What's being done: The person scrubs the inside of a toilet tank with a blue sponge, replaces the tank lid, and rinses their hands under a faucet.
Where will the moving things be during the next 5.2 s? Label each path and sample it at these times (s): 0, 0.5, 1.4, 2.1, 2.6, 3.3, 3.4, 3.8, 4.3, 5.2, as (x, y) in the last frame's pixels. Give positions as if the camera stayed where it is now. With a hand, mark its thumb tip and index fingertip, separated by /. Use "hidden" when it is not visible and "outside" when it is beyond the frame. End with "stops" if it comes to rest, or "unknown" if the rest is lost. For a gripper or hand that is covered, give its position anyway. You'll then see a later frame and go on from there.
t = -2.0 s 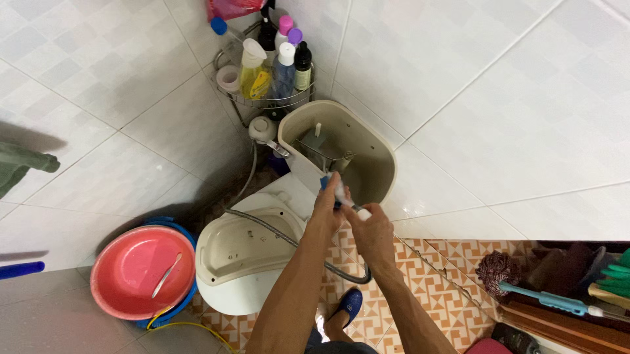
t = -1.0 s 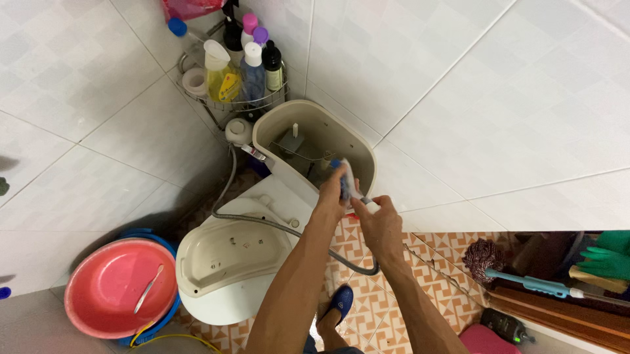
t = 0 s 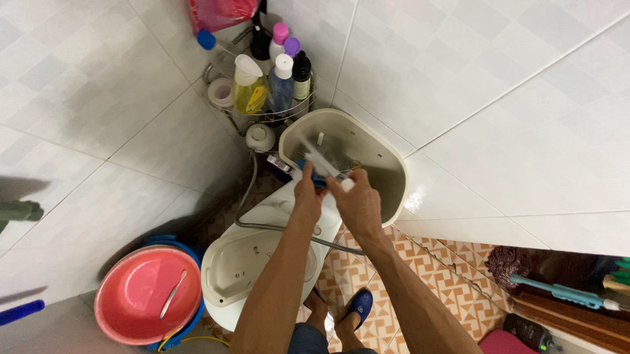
blue scrub brush with white bristles: (312, 171) (304, 164) (308, 165) (308, 167) (309, 158) (269, 189) (273, 185) (270, 173) (293, 173) (295, 182)
white bidet sprayer with metal hose: (345, 183) (401, 211) (381, 159) (383, 174) (347, 175) (294, 187) (301, 190) (306, 202) (395, 194) (396, 186)
left hand: (307, 164)/(319, 170) (299, 159)/(303, 159) (303, 161)/(310, 160) (304, 163)/(307, 161) (309, 150)/(309, 152) (273, 184)/(271, 186) (275, 178)/(273, 181) (267, 166)/(275, 171) (298, 168)/(290, 170) (298, 176)/(295, 178)
right hand: (331, 181)/(347, 181) (387, 206)/(409, 212) (368, 156)/(391, 158) (368, 171)/(389, 172) (329, 175)/(349, 175) (281, 190)/(301, 178) (289, 196)/(309, 188) (291, 205)/(309, 196) (382, 195)/(402, 198) (382, 184)/(403, 189)

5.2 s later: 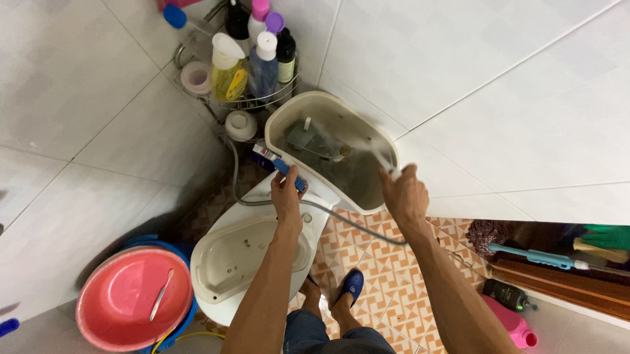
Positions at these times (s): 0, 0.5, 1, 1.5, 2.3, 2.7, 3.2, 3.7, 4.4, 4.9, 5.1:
blue scrub brush with white bristles: (289, 175) (295, 171) (296, 173) (310, 189) (303, 309) (314, 329) (326, 333) (346, 313) (337, 326) (339, 329) (337, 322)
white bidet sprayer with metal hose: (395, 174) (366, 178) (389, 189) (384, 200) (325, 242) (277, 240) (257, 300) (351, 259) (313, 311) (351, 263) (346, 223)
left hand: (294, 169)/(289, 170) (296, 166)/(297, 167) (296, 169)/(295, 168) (312, 190)/(307, 187) (297, 321)/(297, 315) (307, 350)/(307, 344) outside (348, 347)/(344, 337) outside/(339, 352) outside/(339, 349) (342, 349)/(338, 341)
right hand: (381, 172)/(402, 177) (353, 178)/(367, 180) (374, 188)/(388, 198) (379, 177)/(380, 187) (314, 253)/(328, 239) (270, 252)/(285, 238) (254, 315)/(263, 295) (346, 270)/(356, 251) (312, 324)/(316, 303) (347, 274)/(357, 259) (338, 234)/(353, 221)

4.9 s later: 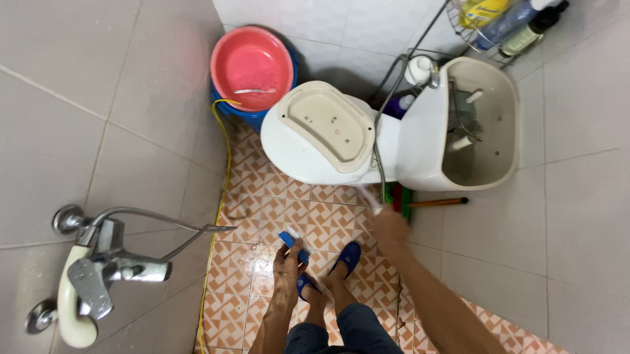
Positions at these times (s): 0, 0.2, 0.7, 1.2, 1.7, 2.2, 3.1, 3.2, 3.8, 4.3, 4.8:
blue scrub brush with white bristles: (293, 246) (299, 240) (303, 227) (301, 175) (260, 108) (257, 75) stops
white bidet sprayer with metal hose: (377, 210) (415, 184) (406, 190) (352, 194) (351, 128) (351, 89) (343, 127) (350, 137) (371, 167) (375, 149) (398, 156)
white ceramic toilet tank lid: (327, 126) (327, 126) (327, 126) (327, 126) (327, 126) (315, 110) (325, 118) (331, 117) (340, 98) (306, 101) (340, 106)
left hand: (300, 242)/(296, 242) (306, 238)/(301, 237) (309, 225)/(307, 224) (298, 162)/(306, 164) (245, 99)/(259, 106) (300, 140)/(307, 122) (310, 147)/(316, 142) (319, 147)/(326, 139) (342, 118)/(328, 114) (308, 119)/(293, 108) (330, 128)/(319, 118)
right hand: (367, 212)/(382, 215) (402, 182)/(417, 190) (391, 185)/(402, 199) (332, 197)/(342, 193) (338, 134)/(351, 143) (344, 98)/(354, 113) (333, 136)/(339, 149) (339, 144)/(345, 158) (357, 167)/(364, 179) (359, 150)/(361, 162) (383, 159)/(390, 171)

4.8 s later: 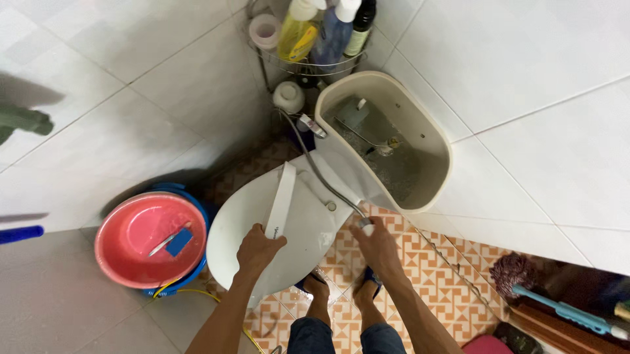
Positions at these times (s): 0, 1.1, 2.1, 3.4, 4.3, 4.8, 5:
white bidet sprayer with metal hose: (366, 226) (273, 240) hidden (264, 244) (264, 244) hidden hidden
white ceramic toilet tank lid: (274, 226) (226, 286) (264, 226) (375, 158) (370, 149) (379, 148) (381, 144)
left hand: (284, 242)/(265, 235) (239, 295)/(223, 297) (255, 245)/(234, 235) (360, 158)/(347, 169) (322, 126)/(295, 123) (323, 86)/(298, 100) (319, 88)/(297, 103)
right hand: (355, 229)/(367, 224) (281, 254)/(278, 247) (310, 199)/(318, 208) (408, 128)/(418, 155) (424, 187)/(423, 201) (409, 184)/(412, 200) (412, 180)/(418, 193)

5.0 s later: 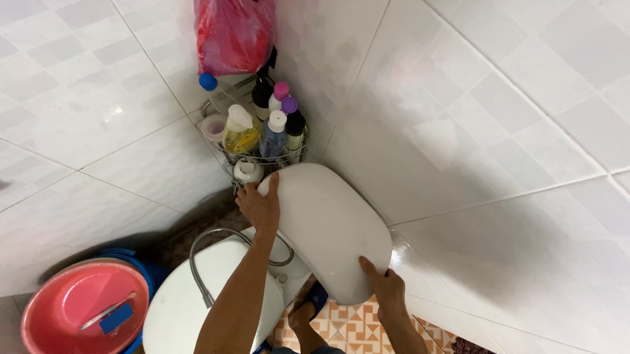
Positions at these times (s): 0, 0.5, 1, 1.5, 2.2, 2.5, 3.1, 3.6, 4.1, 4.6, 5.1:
white bidet sprayer with metal hose: hidden hidden hidden hidden (229, 309) (242, 320) outside outside outside outside outside
white ceramic toilet tank lid: (330, 231) (327, 223) (330, 220) (337, 227) (299, 238) stops
left hand: (278, 177)/(260, 187) (286, 168)/(268, 175) (286, 173)/(277, 169) (301, 208)/(283, 187) (238, 323)/(240, 305) (263, 323)/(254, 302) outside (335, 342)/(338, 330) (325, 277)/(335, 291) (335, 283)/(333, 284) (294, 333)/(284, 318)
right hand: (363, 262)/(372, 272) (358, 263)/(365, 276) (361, 261)/(369, 277) (372, 271)/(405, 265) (281, 340)/(297, 316) outside/(301, 334) outside outside outside outside outside

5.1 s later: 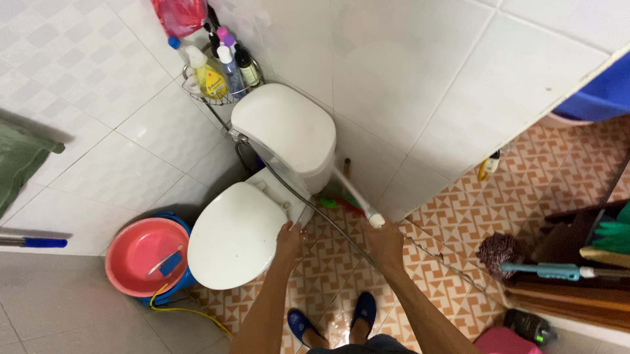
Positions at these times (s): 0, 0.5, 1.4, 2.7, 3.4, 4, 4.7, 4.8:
white bidet sprayer with metal hose: (375, 218) (357, 243) (263, 189) (327, 151) (304, 196) (324, 221) (240, 232) (231, 211)
left hand: (298, 224)/(292, 222) (281, 245)/(276, 244) (253, 247)/(251, 246) (275, 233)/(277, 234) (306, 291)/(309, 289) (304, 262)/(299, 257) (293, 292)/(291, 287) (294, 294)/(292, 289)
right hand: (363, 220)/(371, 228) (346, 246)/(355, 248) (270, 194)/(275, 198) (318, 161)/(332, 162) (308, 201)/(321, 202) (323, 235)/(332, 231) (242, 240)/(254, 234) (228, 222)/(238, 214)

